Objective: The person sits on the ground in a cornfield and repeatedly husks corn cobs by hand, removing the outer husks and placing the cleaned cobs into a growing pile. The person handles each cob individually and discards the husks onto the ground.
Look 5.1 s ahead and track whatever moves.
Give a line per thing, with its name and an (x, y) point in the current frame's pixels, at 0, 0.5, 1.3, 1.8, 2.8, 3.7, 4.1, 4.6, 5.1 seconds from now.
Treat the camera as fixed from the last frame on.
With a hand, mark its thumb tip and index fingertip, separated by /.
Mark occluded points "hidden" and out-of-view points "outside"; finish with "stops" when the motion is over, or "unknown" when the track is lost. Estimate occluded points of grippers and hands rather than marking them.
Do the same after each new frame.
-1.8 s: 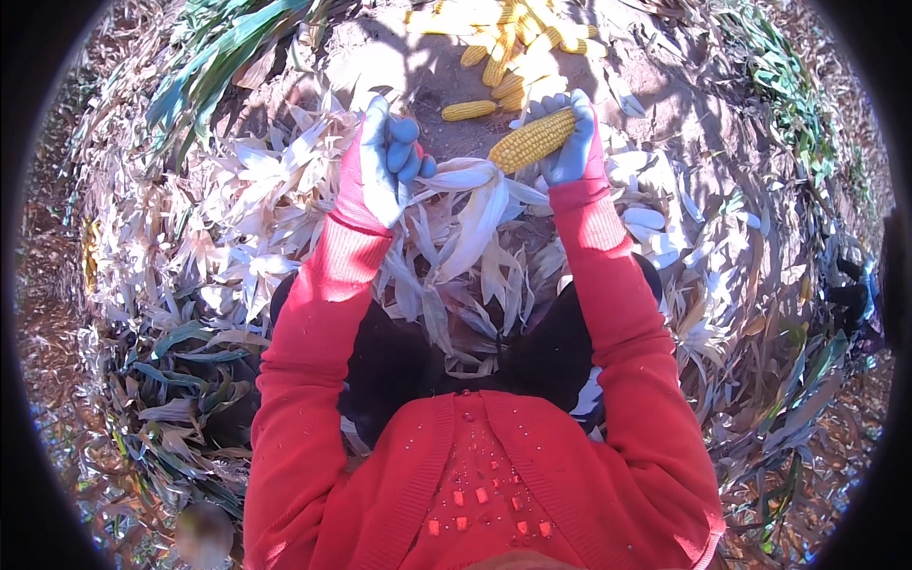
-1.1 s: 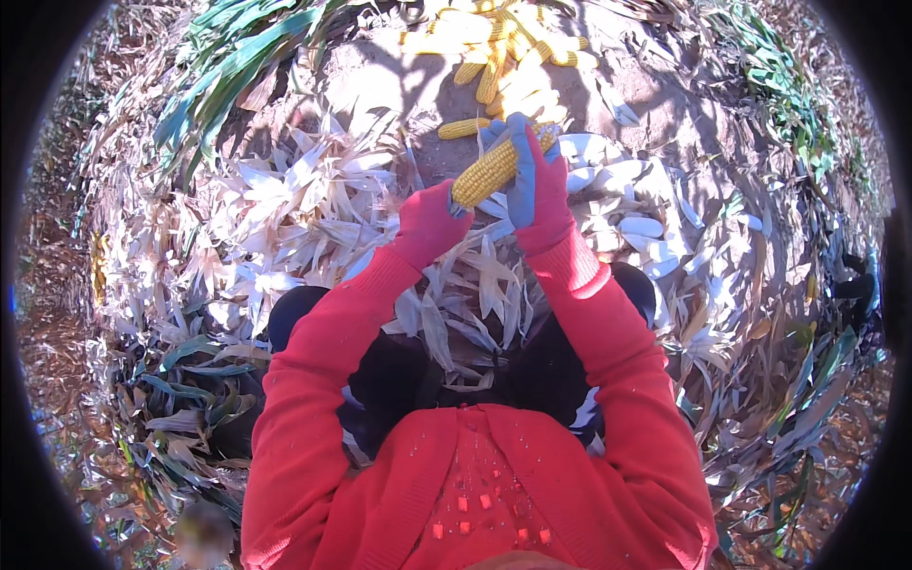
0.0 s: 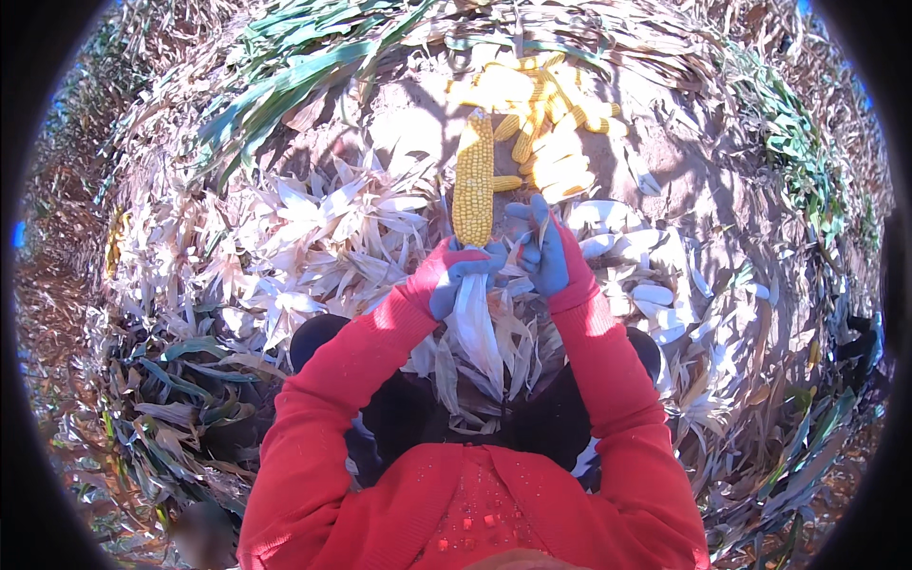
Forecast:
yellow corn cob: (473, 181) (521, 234) (629, 341) (471, 167) stops
bunch of pale corn husks: (476, 316) (485, 341) hidden hidden hidden hidden hidden hidden hidden
ear of corn: hidden hidden hidden hidden hidden (488, 198) (475, 212) (518, 237) (508, 237)
left hand: (489, 262)/(496, 256) (512, 301)/(518, 281) (332, 205)/(288, 163) (437, 210)/(420, 167) (435, 236)/(427, 192) (481, 242)/(464, 180) (454, 248)/(443, 190) (485, 272)/(485, 209) (498, 219)/(491, 188)
right hand: (542, 203)/(516, 215) (498, 239)/(509, 212) (618, 332)/(612, 327) (563, 237)/(551, 235) (556, 256)/(553, 256) (580, 173)/(555, 170) (578, 222)/(568, 212) (550, 229)/(537, 232) (526, 218)/(514, 227)

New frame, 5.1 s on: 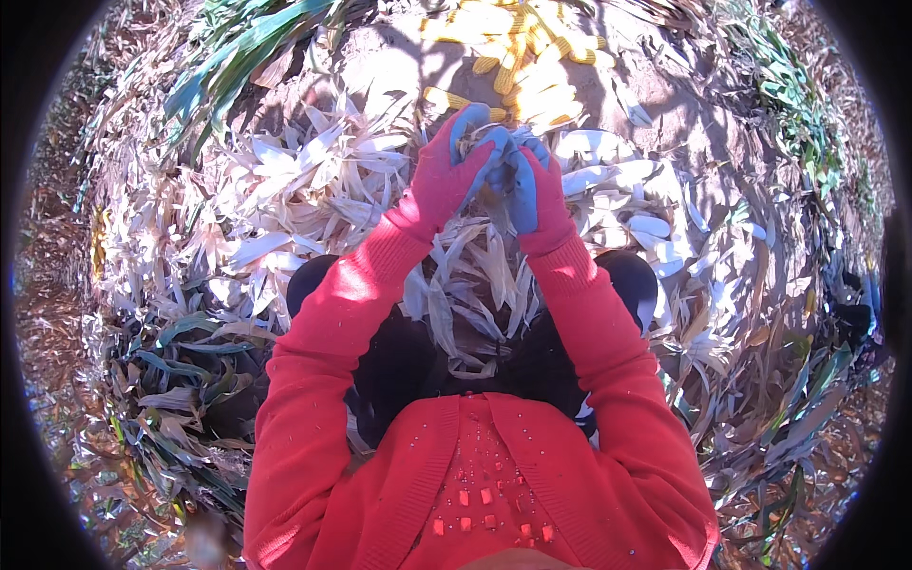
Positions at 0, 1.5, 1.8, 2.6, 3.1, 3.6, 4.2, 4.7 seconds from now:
ear of corn: (494, 160) (489, 173) (511, 160) (555, 161) (529, 181) (530, 185) (581, 162) (500, 163)
bunch of pale corn husks: hidden (454, 172) (456, 161) (498, 146) (441, 184) (483, 284) hidden hidden
left hand: (483, 140)/(473, 111) (429, 119)/(448, 152) (419, 109)/(427, 142) (409, 113)/(409, 108) (509, 209)/(496, 170) (514, 246)/(518, 222) (355, 131)/(303, 90) (505, 204)/(493, 180)
right hand: (514, 138)/(501, 149) (459, 218)/(473, 160) (509, 170)/(479, 151) (579, 144)/(572, 137) (523, 161)/(528, 153) (505, 184)/(521, 147) (661, 156)/(605, 132) (526, 170)/(521, 144)

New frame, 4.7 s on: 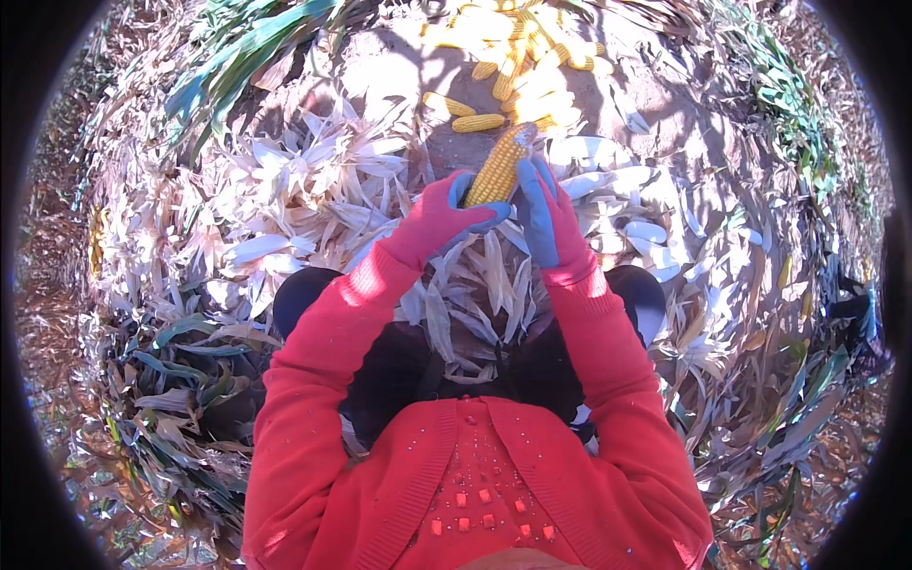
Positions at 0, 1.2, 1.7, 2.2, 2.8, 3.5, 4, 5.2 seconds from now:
ear of corn: (497, 168) (476, 165) (462, 172) (476, 164) (484, 101) stops
large ear of corn in dry husk: (532, 175) (532, 175) (532, 175) (532, 175) (532, 175) (532, 173) (522, 148) (506, 135)
left hand: (501, 210)/(490, 187) (480, 193)/(491, 190) (458, 214)/(434, 179) (377, 141)/(361, 124) (378, 159)/(368, 126) (399, 237)/(386, 177) (465, 205)/(464, 134) (461, 195)/(428, 121)
right hand: (523, 177)/(517, 151) (582, 159)/(563, 165) (484, 204)/(471, 195) (485, 162)/(465, 175) (618, 157)/(600, 162) (506, 195)/(525, 205) (553, 192)/(548, 168) (581, 107)/(567, 110)

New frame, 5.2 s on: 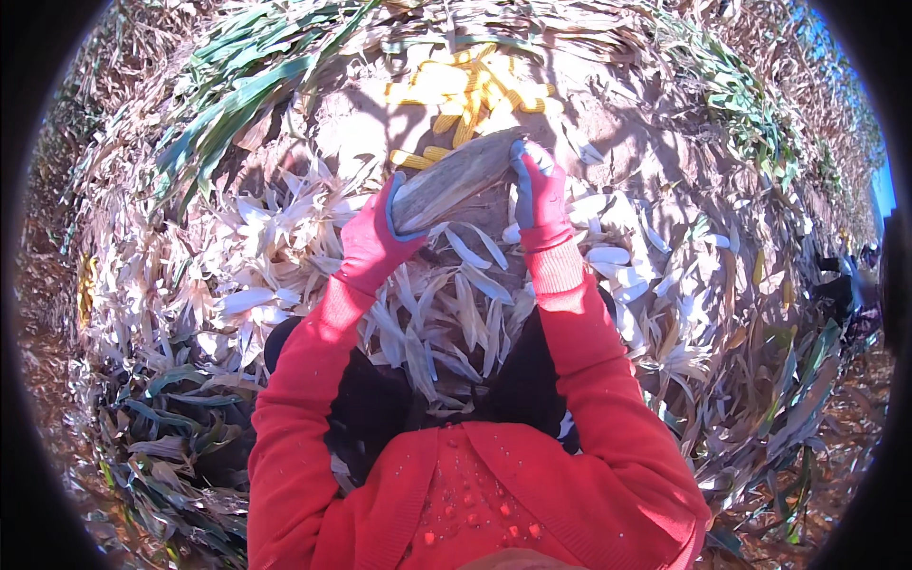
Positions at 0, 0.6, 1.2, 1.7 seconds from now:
large ear of corn in dry husk: (455, 181) (439, 164) (405, 181) (366, 198)
left hand: (424, 239)/(391, 176) (456, 219)/(483, 209) (411, 161)/(418, 154) (362, 156)/(362, 156)
right hand: (518, 148)/(507, 153) (518, 144)/(502, 134) (471, 158)/(456, 155) (378, 299)/(384, 309)

